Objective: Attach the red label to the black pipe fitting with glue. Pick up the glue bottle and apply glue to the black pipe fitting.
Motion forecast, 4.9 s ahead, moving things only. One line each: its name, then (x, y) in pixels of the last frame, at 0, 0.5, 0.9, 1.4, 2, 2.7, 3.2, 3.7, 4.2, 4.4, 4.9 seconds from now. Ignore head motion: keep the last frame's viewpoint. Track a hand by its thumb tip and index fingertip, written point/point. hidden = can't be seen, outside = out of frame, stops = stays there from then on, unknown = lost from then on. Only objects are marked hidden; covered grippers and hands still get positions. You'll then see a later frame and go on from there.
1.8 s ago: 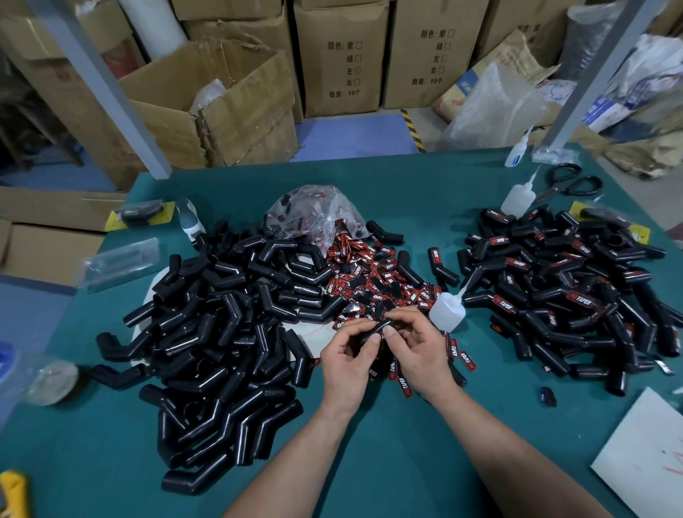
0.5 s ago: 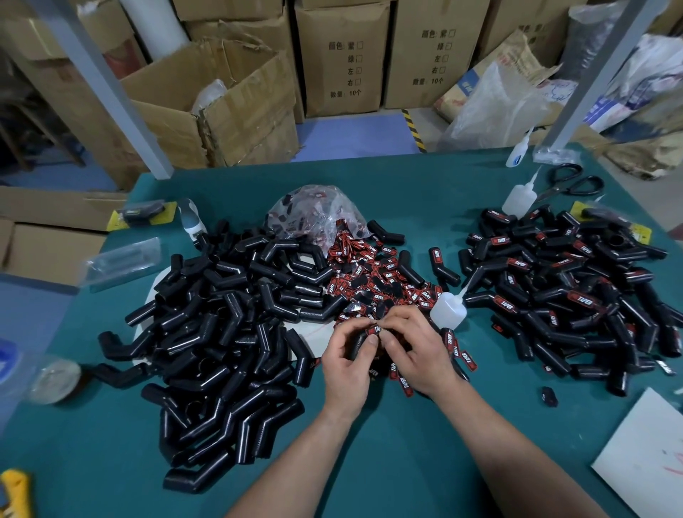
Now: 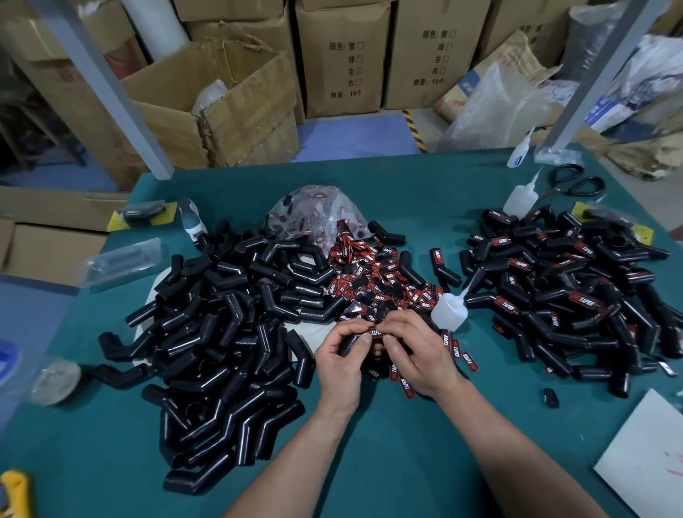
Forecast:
black angled pipe fitting: (359, 339) (359, 338) (360, 338) (362, 338) (364, 339) (365, 338) (379, 391) (386, 388) stops
small red label: (375, 333) (376, 333) (377, 334) (379, 334) (379, 334) (383, 334) (378, 374) (393, 369) stops
black angled pipe fitting: (326, 314) (326, 314) (326, 314) (326, 314) (326, 314) (326, 314) (305, 313) (365, 315) (353, 332) (352, 337) (359, 323)
white plastic glue bottle: (449, 312) (449, 312) (449, 312) (449, 312) (449, 312) (449, 312) (449, 312) (452, 306) (420, 309) (431, 309) (473, 323)
left hand: (367, 333)/(367, 327) (368, 335)/(368, 329) (370, 336)/(370, 330) (368, 337)/(369, 330) (370, 342)/(368, 321) (368, 339)/(373, 326) (345, 335)/(335, 304) (356, 328)/(349, 308) (342, 322)/(328, 300) (343, 324)/(342, 314) (365, 331)/(359, 309)
right hand: (387, 330)/(381, 322) (386, 330)/(381, 324) (386, 332)/(384, 323) (390, 332)/(385, 327) (393, 330)/(387, 326) (389, 333)/(385, 315) (381, 366)/(371, 354) (440, 313)/(457, 294) (409, 316)/(419, 294) (420, 316)/(432, 303) (467, 326)/(471, 323)

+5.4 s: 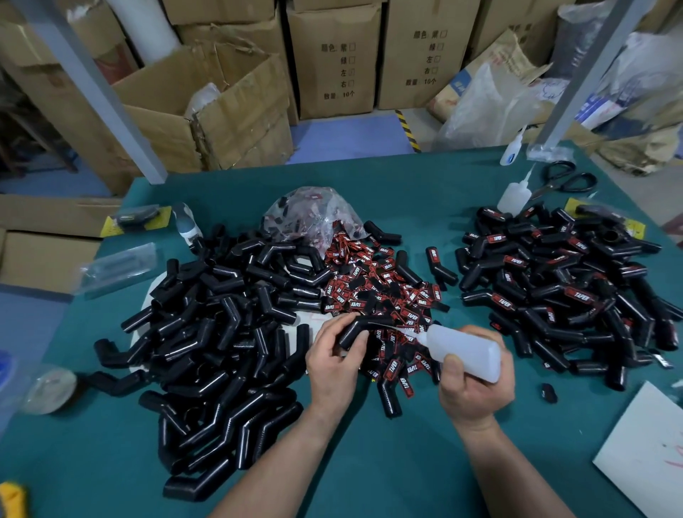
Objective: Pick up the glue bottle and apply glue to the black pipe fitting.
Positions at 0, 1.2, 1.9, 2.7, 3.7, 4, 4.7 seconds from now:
white plastic glue bottle: (463, 351) (472, 339) (470, 338) (467, 339) (466, 340) (466, 340) (461, 343)
right hand: (455, 343)/(467, 336) (474, 336)/(473, 328) (475, 337)/(481, 324) (471, 340)/(482, 328) (465, 338)/(466, 331) (468, 339)/(479, 330) (456, 338)/(461, 326)

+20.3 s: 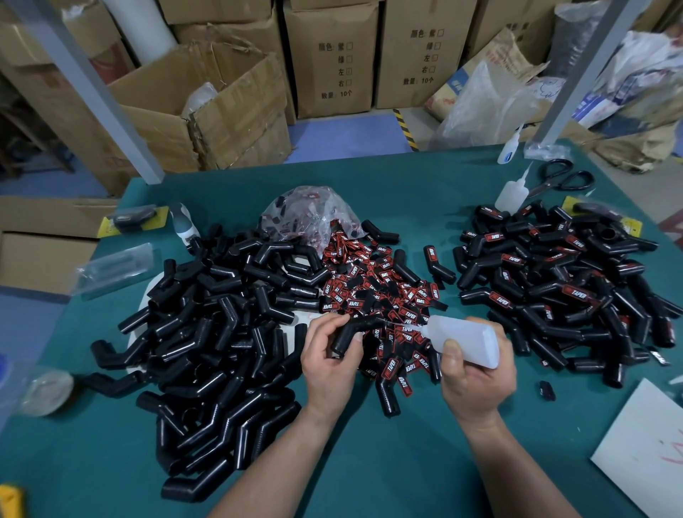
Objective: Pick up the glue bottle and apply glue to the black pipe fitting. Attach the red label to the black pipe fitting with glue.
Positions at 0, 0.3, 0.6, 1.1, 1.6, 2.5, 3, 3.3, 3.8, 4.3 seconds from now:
black angled pipe fitting: (353, 325) (353, 323) (353, 324) (354, 322) (352, 322) (330, 315) (341, 314) (342, 316) (350, 316) (355, 318)
white plastic glue bottle: (463, 341) (464, 340) (464, 341) (458, 322) (458, 308) (448, 309) stops
small red label: hidden hidden hidden hidden hidden hidden hidden (390, 327) (371, 325) (383, 334)
left hand: (356, 334)/(349, 316) (355, 331)/(348, 315) (354, 330)/(348, 311) (357, 329)/(349, 310) (355, 330)/(348, 310) (333, 320)/(324, 309) (344, 320)/(337, 307) (343, 322)/(334, 306) (370, 332)/(343, 301) (370, 338)/(352, 305)
right hand: (454, 334)/(466, 326) (456, 334)/(468, 326) (458, 336)/(468, 327) (445, 324)/(470, 310) (447, 315)/(461, 299) (381, 335)/(378, 327) (380, 306)/(379, 309) (394, 314)/(394, 318) (375, 331)/(382, 329) (403, 329)/(415, 334)

